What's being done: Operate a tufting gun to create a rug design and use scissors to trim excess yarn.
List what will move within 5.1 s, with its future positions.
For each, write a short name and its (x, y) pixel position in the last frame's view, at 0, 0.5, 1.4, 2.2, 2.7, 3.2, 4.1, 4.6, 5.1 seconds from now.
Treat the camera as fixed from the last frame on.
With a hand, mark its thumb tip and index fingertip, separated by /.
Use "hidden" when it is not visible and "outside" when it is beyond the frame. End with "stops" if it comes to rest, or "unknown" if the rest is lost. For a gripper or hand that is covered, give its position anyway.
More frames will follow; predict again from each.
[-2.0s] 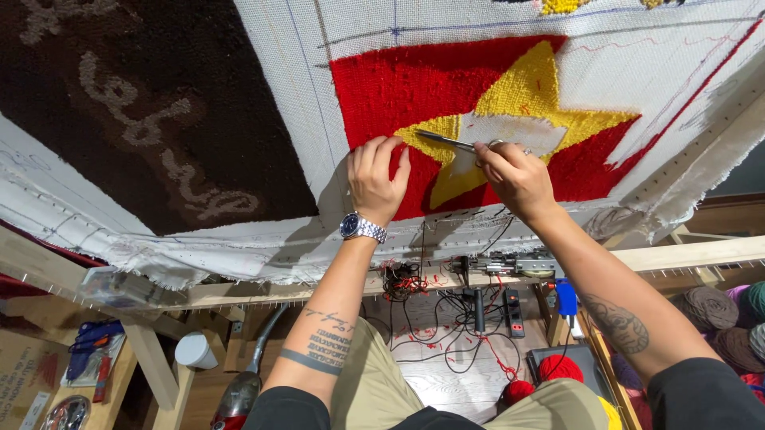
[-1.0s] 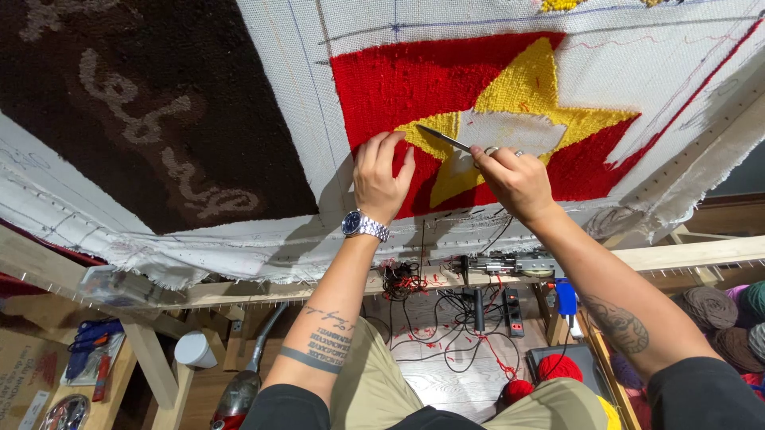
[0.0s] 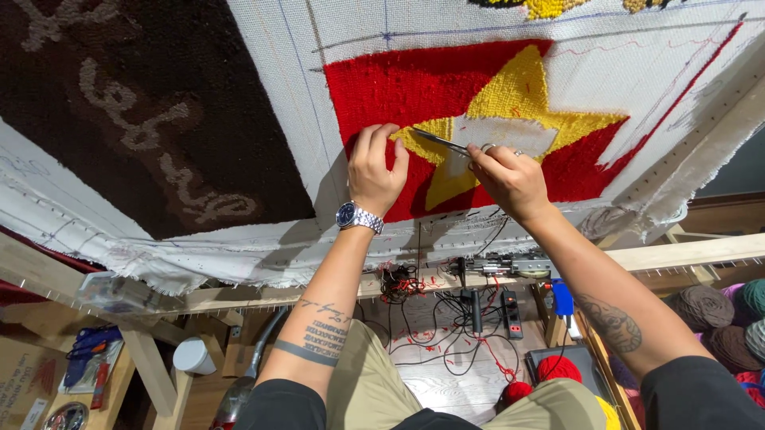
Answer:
small metal scissors: (451, 146) (454, 154) (453, 167) (439, 138) (435, 133) (445, 139) (439, 127) stops
left hand: (398, 140)/(398, 129) (410, 138)/(407, 126) (407, 150)/(399, 151) (387, 145)/(381, 132) (388, 146)/(380, 134) (398, 124)/(393, 110) (388, 127)/(385, 106) (390, 128)/(386, 107) (400, 116)/(394, 91)
right hand: (478, 158)/(472, 151) (487, 161)/(480, 157) (473, 193)/(473, 167) (462, 156)/(455, 143) (458, 151)/(450, 140) (465, 156)/(461, 135) (464, 148)/(447, 135) (459, 148)/(447, 132) (453, 158)/(452, 135)

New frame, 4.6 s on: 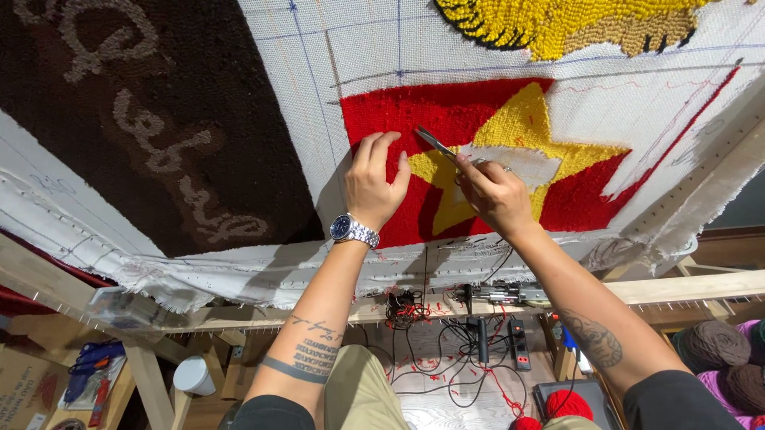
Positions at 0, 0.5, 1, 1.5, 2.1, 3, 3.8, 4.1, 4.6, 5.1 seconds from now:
small metal scissors: (448, 153) (448, 156) (469, 151) (465, 149) (466, 160) (436, 135) (433, 133) stops
left hand: (402, 154)/(399, 135) (412, 144)/(407, 121) (426, 131)/(430, 111) (432, 135)/(436, 112) (410, 121)/(411, 112) (366, 100)/(396, 65) (364, 101)/(395, 67) stops
right hand: (467, 174)/(456, 159) (461, 183)/(461, 161) (483, 181)/(481, 157) (481, 178)/(473, 156) (479, 190)/(480, 166) (457, 162)/(446, 137) (444, 167)/(444, 137) (443, 157)/(439, 133) (449, 155)/(439, 135) (446, 162)/(439, 137)

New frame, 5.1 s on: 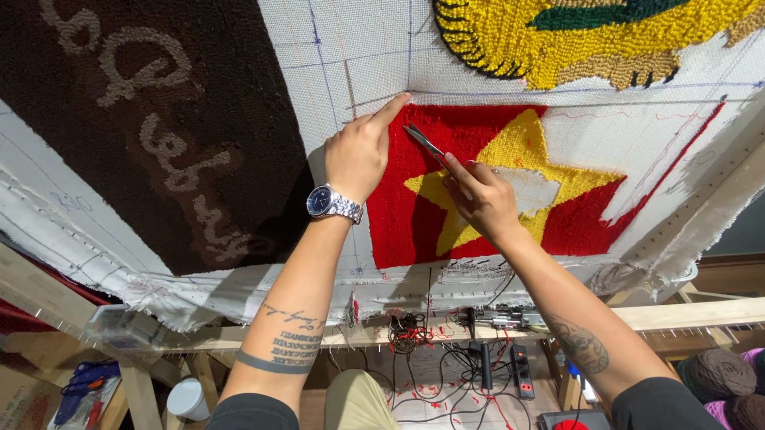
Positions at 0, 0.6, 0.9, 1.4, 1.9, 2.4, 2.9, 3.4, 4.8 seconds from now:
small metal scissors: (435, 153) (440, 153) (439, 150) (459, 158) (455, 147) (463, 149) (467, 145) (464, 146) (454, 153)
left hand: (377, 128)/(407, 94) (382, 131)/(409, 96) (385, 131)/(411, 96) (416, 133)/(425, 111) (416, 130)/(426, 100) (425, 129)/(430, 100) (424, 130)/(434, 100) (429, 132)/(434, 103) (419, 133)/(423, 112)
right hand: (451, 181)/(445, 157) (455, 183)/(450, 158) (459, 178)/(446, 157) (466, 189)/(468, 162) (470, 174)/(465, 155) (472, 182)/(475, 157) (477, 173)/(474, 150) (480, 172)/(469, 151) (479, 176)/(463, 157)

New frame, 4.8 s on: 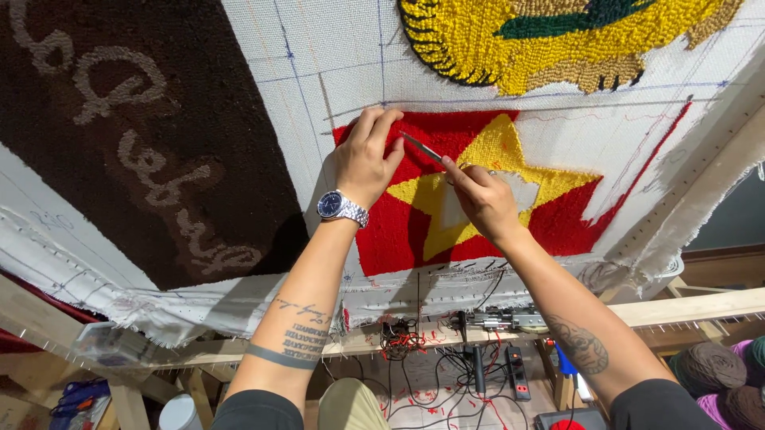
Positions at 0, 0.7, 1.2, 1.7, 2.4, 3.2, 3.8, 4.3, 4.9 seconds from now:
small metal scissors: (434, 156) (439, 159) (429, 173) (413, 148) stops
left hand: (397, 138)/(400, 118) (407, 191)/(389, 198) (395, 214)/(387, 217) (371, 153)/(364, 114) (372, 150)/(364, 117) (369, 134)/(362, 132) (371, 136)/(364, 127) stops
right hand: (459, 178)/(442, 160) (453, 188)/(451, 159) (448, 195)/(441, 171) (436, 168)/(423, 149) stops

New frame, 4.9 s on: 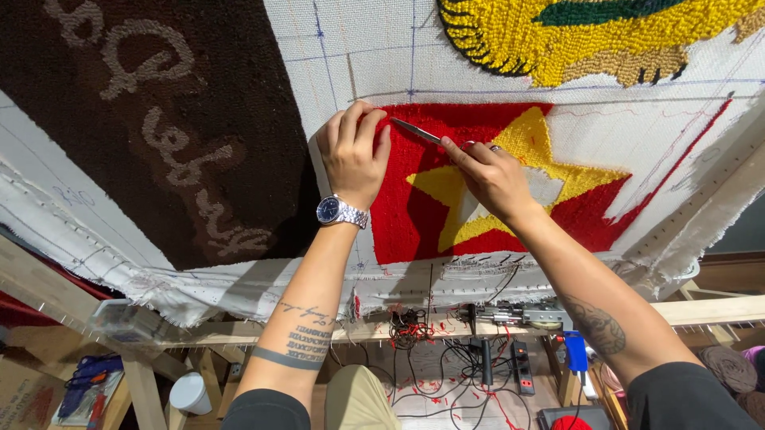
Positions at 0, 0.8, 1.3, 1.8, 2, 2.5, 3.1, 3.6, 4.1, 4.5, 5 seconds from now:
small metal scissors: (429, 137) (430, 138) (433, 147) (463, 195) (465, 214) (461, 239) (446, 239) (452, 244) (435, 239) (434, 241) (437, 229)
left hand: (389, 123)/(385, 114) (385, 121)/(383, 116) (391, 125)/(391, 118) (391, 150)/(383, 150) (392, 178)/(388, 165) (417, 234)/(411, 223) (412, 243)/(404, 244) (406, 236)/(401, 227) (397, 238)/(396, 234) (394, 245)/(389, 238) (400, 240)/(395, 242)
right hand: (461, 160)/(442, 142) (460, 162)/(444, 140) (460, 172)/(449, 148) (479, 213)/(475, 191) (480, 231)/(480, 212) (478, 252)/(470, 239) (464, 246)/(460, 239) (464, 263)/(466, 245) (453, 244)/(446, 236) (459, 245)/(445, 239) (457, 243)/(448, 227)

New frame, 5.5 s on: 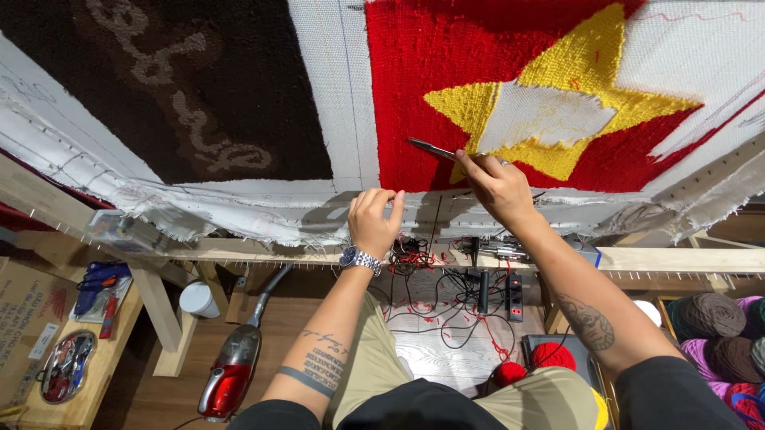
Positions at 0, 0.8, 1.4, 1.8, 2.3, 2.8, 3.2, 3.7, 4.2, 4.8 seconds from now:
small metal scissors: (446, 154) (481, 166) (474, 160) (490, 173) (494, 170) (498, 170) (495, 171) (502, 182) (488, 173) (473, 170)
left hand: (401, 194)/(396, 198) (434, 181)/(426, 159) (428, 187)/(425, 170) (443, 152)/(441, 142) (451, 158)/(452, 145) (454, 160)/(452, 144) (460, 156)/(458, 140) (451, 139)/(453, 136) (444, 153)/(441, 142) (445, 160)/(442, 145)
right hand: (471, 168)/(458, 154) (502, 183)/(494, 169) (499, 176)/(485, 164) (507, 193)/(505, 173) (516, 190)/(508, 175) (520, 188)/(511, 172) (518, 195)/(506, 177) (514, 209)/(517, 184) (504, 195)/(498, 178) (480, 193)/(479, 174)

